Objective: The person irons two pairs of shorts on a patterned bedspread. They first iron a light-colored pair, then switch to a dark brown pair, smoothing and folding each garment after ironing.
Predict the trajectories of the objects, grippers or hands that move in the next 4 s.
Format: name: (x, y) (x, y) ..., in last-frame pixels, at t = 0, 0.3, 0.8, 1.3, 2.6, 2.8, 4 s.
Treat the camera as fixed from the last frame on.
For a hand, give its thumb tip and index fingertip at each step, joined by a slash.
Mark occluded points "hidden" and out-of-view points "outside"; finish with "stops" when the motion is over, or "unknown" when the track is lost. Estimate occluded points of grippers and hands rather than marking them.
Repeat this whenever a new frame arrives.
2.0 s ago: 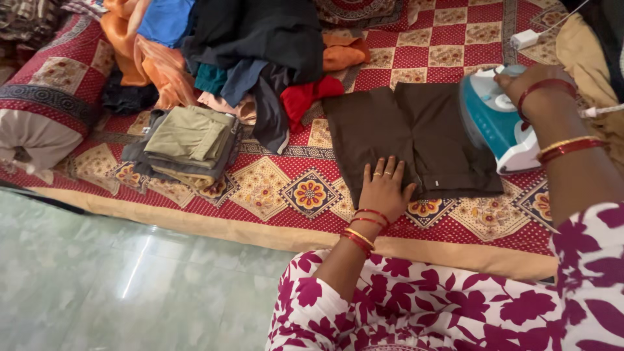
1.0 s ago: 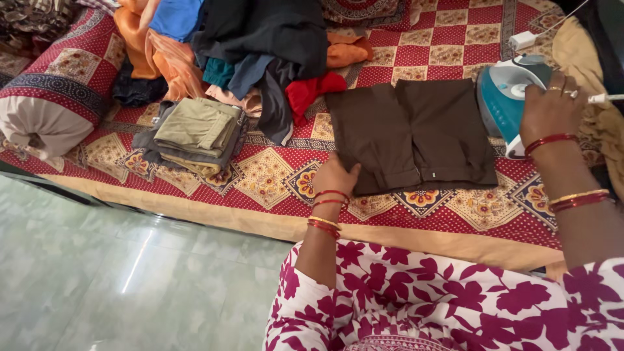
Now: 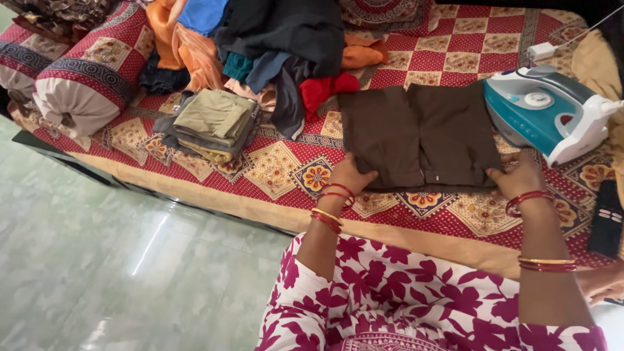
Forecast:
dark brown shorts: (419, 137) (419, 137) (422, 116) (417, 125) (350, 138) (365, 138) (421, 153)
left hand: (375, 175)/(352, 155) (374, 162)/(358, 143) (434, 129)/(430, 98) (434, 150)/(432, 117) (310, 90)/(321, 79) (305, 90)/(311, 78) (355, 142)/(357, 142)
right hand: (488, 171)/(506, 161) (487, 153)/(504, 140) (443, 121)/(442, 114) (446, 121)/(441, 116) (393, 162)/(406, 148) (420, 152)/(436, 140) (508, 172)/(505, 164)

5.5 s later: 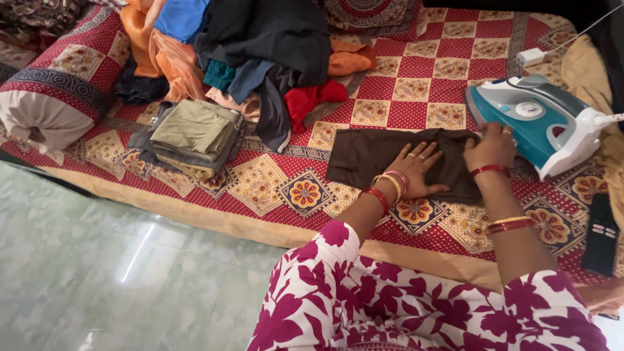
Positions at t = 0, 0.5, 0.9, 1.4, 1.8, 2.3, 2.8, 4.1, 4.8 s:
teal and white steam iron: (532, 122) (532, 122) (532, 122) (516, 124) (517, 118) (492, 125) (446, 165) (406, 144) (469, 169)
left hand: (447, 190)/(439, 150) (426, 184)/(413, 145) (404, 171)/(379, 152) outside/(487, 348) outside (328, 184)/(363, 185) (325, 125)/(329, 122) (403, 201)/(388, 188) (402, 178)/(396, 161)
right hand: (469, 138)/(480, 129) (418, 166)/(433, 144) (429, 172)/(445, 148) (520, 105)/(545, 86) (511, 100)/(546, 94) (498, 107)/(526, 86) (458, 154)/(465, 126) (415, 127)/(426, 116) (490, 154)/(500, 138)

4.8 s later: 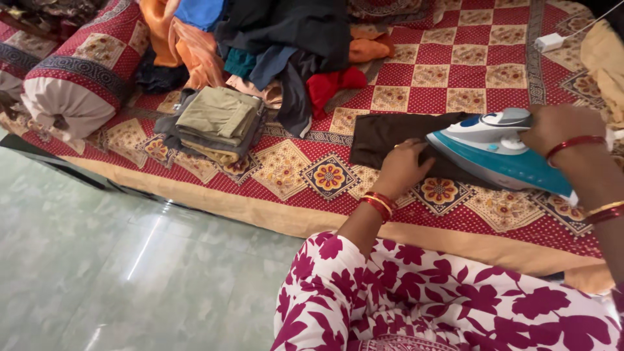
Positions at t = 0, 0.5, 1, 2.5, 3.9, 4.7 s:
teal and white steam iron: (501, 151) (491, 138) (477, 153) (486, 131) (481, 156) (511, 142)
left hand: (432, 161)/(424, 144) (429, 165)/(427, 143) (349, 111)/(350, 105) (437, 164)/(409, 130) (399, 136)/(397, 115) (422, 158)/(405, 129)
right hand: (523, 135)/(533, 120) (511, 121)/(526, 108) (494, 137)/(496, 119) (509, 113)/(519, 102) (495, 143)/(497, 122) (528, 124)/(542, 111)

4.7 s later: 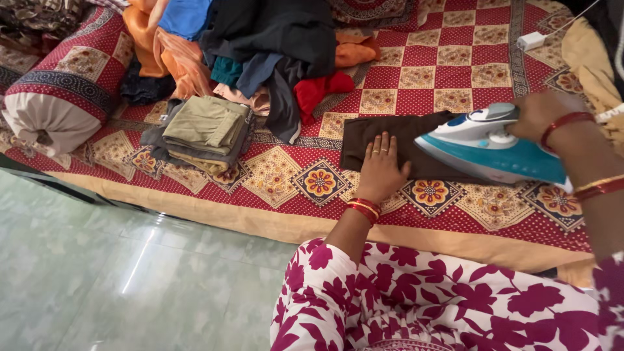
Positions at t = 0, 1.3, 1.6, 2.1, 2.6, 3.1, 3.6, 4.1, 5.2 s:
teal and white steam iron: (493, 146) (536, 106) stops
dark brown shorts: (411, 146) (411, 146) (411, 146) (436, 149) (434, 147) (412, 143) (378, 139) (376, 136) (384, 134)
left hand: (409, 164)/(391, 136) (418, 172)/(391, 136) (419, 174)/(392, 136) (438, 154)/(424, 126) (459, 150)/(434, 119) (440, 192)/(417, 161) (437, 212)/(411, 175) (426, 172)/(412, 173) (371, 145)/(359, 131)
right hand: (508, 129)/(521, 116) (479, 129)/(491, 110) (475, 173)/(486, 170) (486, 159)/(495, 163) (484, 155)/(486, 132) (459, 134)/(456, 102) (358, 145)/(366, 125) (397, 105)/(396, 96) (416, 121)/(417, 134)

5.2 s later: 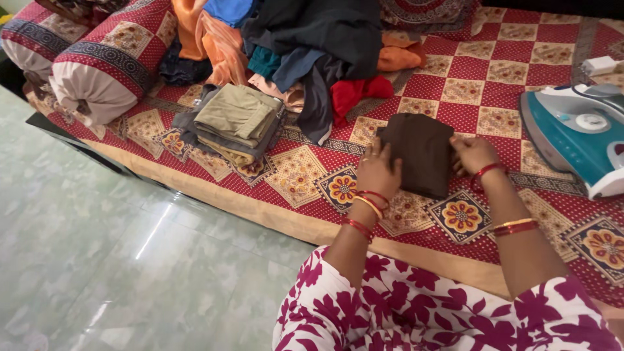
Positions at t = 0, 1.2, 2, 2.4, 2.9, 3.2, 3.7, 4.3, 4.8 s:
teal and white steam iron: (589, 136) (572, 136) (484, 169) (478, 170) (496, 170) (469, 143) (491, 161) (481, 150) (484, 150)
dark brown shorts: (416, 153) (444, 172) stops
left hand: (399, 160)/(388, 143) (415, 170)/(414, 155) (379, 152)/(382, 138) (377, 149)/(382, 137) (433, 175)/(399, 143) (426, 179)/(398, 144) (423, 175)/(398, 145) (420, 175)/(397, 146) (408, 164)/(389, 140)
right hand: (450, 138)/(450, 151) (576, 120)/(613, 115) (496, 157)/(510, 128) (495, 161)/(503, 138) (513, 160)/(529, 140) (483, 128)/(500, 118) (504, 144)/(517, 134) (498, 137)/(514, 122) (493, 133)/(509, 128)

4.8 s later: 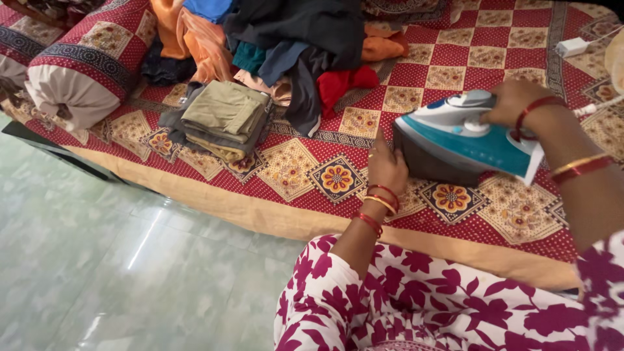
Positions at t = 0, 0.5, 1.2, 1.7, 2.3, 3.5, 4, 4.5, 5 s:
teal and white steam iron: (468, 135) (463, 164) (472, 161) (477, 146) (480, 131) (536, 138) (544, 136) (535, 137) (496, 117)
dark brown shorts: (436, 151) (436, 151) (436, 151) (436, 151) (436, 151) (467, 139) (477, 118) (431, 145) (428, 143)
left hand: (396, 152)/(377, 129) (368, 142)/(359, 122) (403, 151)/(389, 126) (416, 173)/(406, 135) (436, 177)/(406, 139) (449, 152)/(453, 140) (427, 107)/(414, 96) (403, 162)/(377, 134) (405, 165)/(380, 136)
right hand: (475, 118)/(490, 113) (477, 153)/(484, 131) (482, 149)/(494, 137) (492, 131)/(506, 116) (492, 118)/(514, 107) (558, 121)/(576, 115) (557, 121)/(581, 118) (556, 124)/(580, 114) (513, 106)/(536, 96)

